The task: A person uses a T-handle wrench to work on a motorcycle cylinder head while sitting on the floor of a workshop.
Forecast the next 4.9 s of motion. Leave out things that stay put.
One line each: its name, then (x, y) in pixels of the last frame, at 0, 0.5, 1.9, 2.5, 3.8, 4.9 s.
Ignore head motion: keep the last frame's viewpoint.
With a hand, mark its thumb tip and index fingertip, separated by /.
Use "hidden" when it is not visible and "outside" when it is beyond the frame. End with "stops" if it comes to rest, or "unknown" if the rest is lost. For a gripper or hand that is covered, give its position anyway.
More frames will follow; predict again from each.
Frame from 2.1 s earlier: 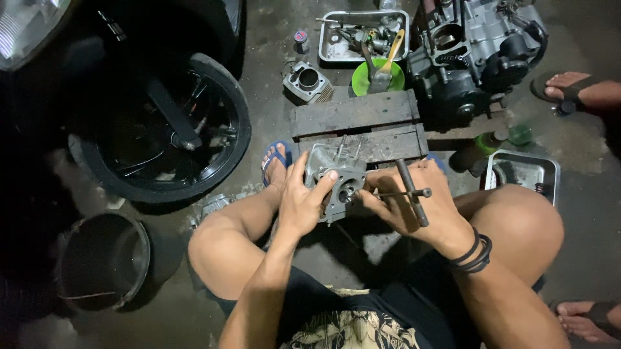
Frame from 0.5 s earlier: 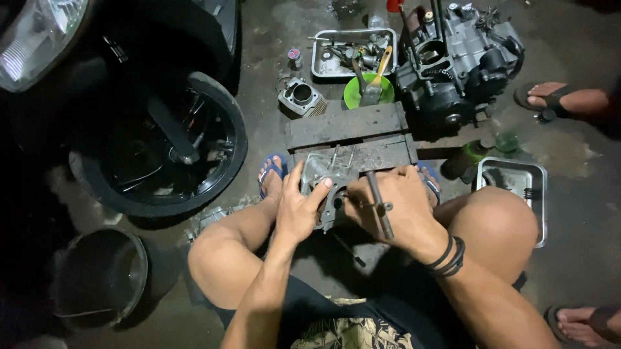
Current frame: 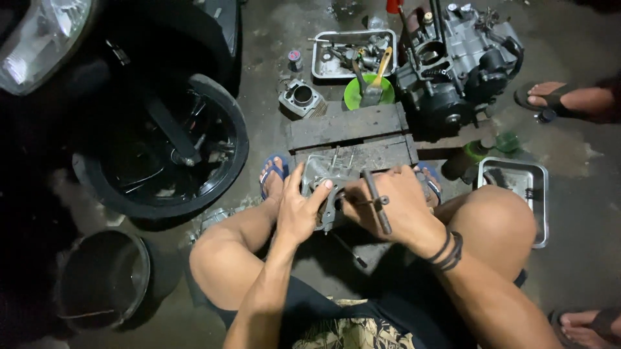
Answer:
T-handle wrench: (372, 202) (418, 206) (390, 236) (415, 234) (344, 276) (344, 287)
left hand: (332, 184)/(303, 165) (332, 181)/(303, 163) (332, 178)/(303, 162) (321, 173)/(303, 162) (318, 177)/(299, 166) (318, 182)/(298, 170)
right hand: (345, 201)/(362, 212) (378, 191)/(389, 204) (362, 219)/(372, 219) (375, 216)/(386, 218) (330, 249)/(339, 246) (327, 249)/(334, 246)

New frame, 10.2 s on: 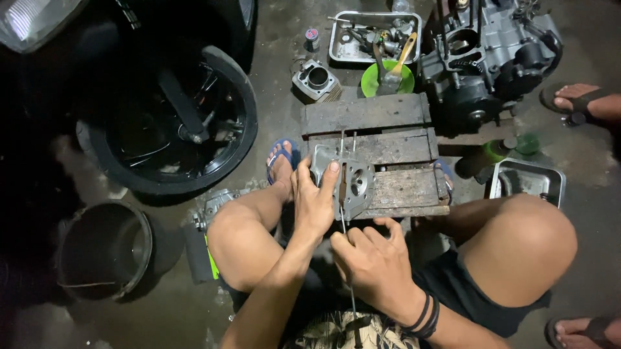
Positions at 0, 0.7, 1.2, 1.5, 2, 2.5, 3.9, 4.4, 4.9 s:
grey metal cylinder head: (345, 181) (344, 181) (332, 186) (326, 188) (336, 186) (346, 188) (327, 185) (333, 186) (346, 201)
T-handle wrench: (350, 278) (356, 278) (408, 263) (397, 265) (393, 266) (399, 269) (393, 264) (407, 267) (453, 260)
left hand: (334, 169)/(313, 157) (333, 170)/(310, 160) (307, 174)/(304, 162) (291, 179)/(297, 166) (318, 177)/(304, 164) (335, 179)/(318, 160) (293, 169)/(301, 159) (305, 169)/(301, 160) (337, 208)/(318, 173)
right hand: (338, 244)/(343, 243) (341, 244)/(345, 239) (380, 234)/(383, 227) (370, 235)/(375, 231) (367, 239)/(371, 231) (370, 240)/(373, 231) (366, 238)/(370, 230) (378, 237)/(386, 231) (436, 227)/(444, 217)

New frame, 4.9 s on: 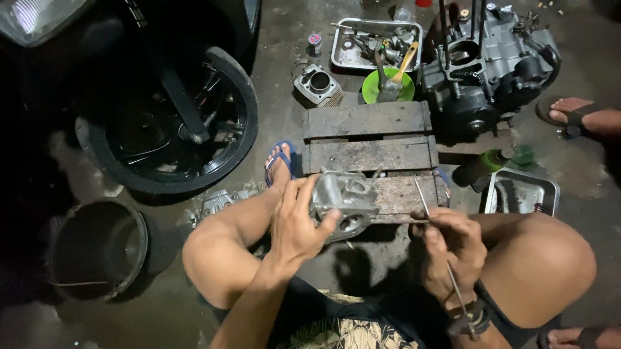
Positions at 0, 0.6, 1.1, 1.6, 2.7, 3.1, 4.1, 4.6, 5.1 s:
grey metal cylinder head: (343, 204) (366, 243) (359, 249) (356, 245) (365, 201) (358, 203) (350, 206) (346, 205) (351, 205)
T-handle wrench: (447, 264) (435, 259) (397, 259) (401, 254) (427, 252) (398, 257) (404, 255) (396, 265) (386, 269)
left hand: (335, 210)/(317, 175) (379, 288)/(376, 240) (378, 284)/(354, 241) (377, 287)/(346, 208) (376, 241)/(341, 166) (366, 259)/(332, 170) (324, 187)/(326, 169) (323, 185)/(325, 171) (343, 190)/(337, 171)
right hand: (431, 231)/(440, 221) (414, 231)/(424, 222) (373, 232)/(376, 219) (376, 227)/(379, 209) (400, 218)/(406, 207) (372, 234)/(377, 220) (379, 235)/(384, 227) (369, 239)/(371, 229) (366, 234)/(370, 227)

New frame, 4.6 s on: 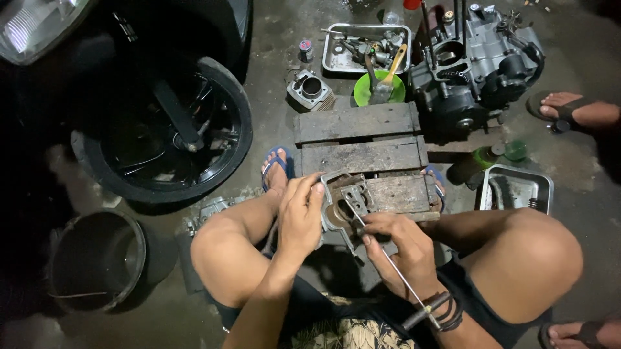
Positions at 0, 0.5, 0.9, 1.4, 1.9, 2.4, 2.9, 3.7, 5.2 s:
grey metal cylinder head: (343, 208) (348, 208) (354, 207) (362, 205) (362, 205) (363, 205) (359, 206) (351, 205) (352, 205)
T-handle wrench: (394, 267) (384, 270) (393, 273) (395, 266) (404, 265) (407, 262) (400, 260) (392, 257) (402, 255)
left hand: (319, 189)/(321, 175) (339, 194)/(333, 175) (353, 189)/(343, 172) (361, 183)/(353, 165) (363, 183)/(353, 165) (360, 183)/(351, 166) (340, 183)/(343, 168) (331, 183)/(330, 169) (331, 183)/(333, 169)
right hand: (366, 242)/(368, 231) (363, 237)/(367, 229) (375, 237)/(379, 229) (378, 229)/(383, 220) (383, 227)/(385, 220) (379, 229)/(383, 218) (372, 229)/(374, 222) (364, 226)/(366, 219) (365, 228)/(364, 218)

